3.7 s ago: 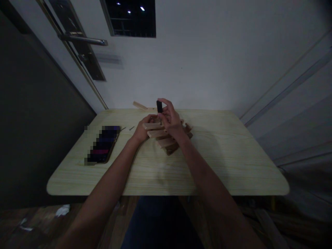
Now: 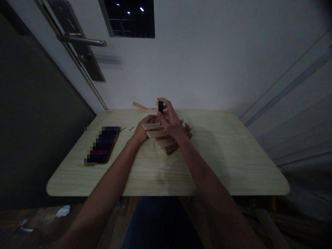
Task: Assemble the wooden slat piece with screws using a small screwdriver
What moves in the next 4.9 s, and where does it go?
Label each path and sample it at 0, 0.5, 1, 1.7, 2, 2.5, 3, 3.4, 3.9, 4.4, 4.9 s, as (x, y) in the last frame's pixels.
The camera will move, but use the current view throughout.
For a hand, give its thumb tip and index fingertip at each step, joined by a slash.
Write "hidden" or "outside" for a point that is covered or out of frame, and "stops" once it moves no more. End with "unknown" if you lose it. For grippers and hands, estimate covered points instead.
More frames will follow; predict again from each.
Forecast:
left hand: (156, 123)/(158, 119) (156, 123)/(158, 119) (157, 123)/(158, 119) (157, 124)/(158, 118) (151, 118)/(154, 117) (155, 121)/(157, 122) (154, 122)/(153, 124) (154, 124)/(155, 119) (155, 127)/(155, 121) (156, 126)/(154, 123) (157, 127)/(156, 121)
right hand: (158, 113)/(157, 100) (157, 115)/(157, 100) (156, 115)/(156, 100) (160, 110)/(162, 97) (160, 111)/(163, 97) (162, 111)/(165, 97) (162, 112)/(163, 97) (161, 114)/(159, 102) (164, 113)/(164, 100) (165, 113)/(164, 100) (164, 112)/(165, 97)

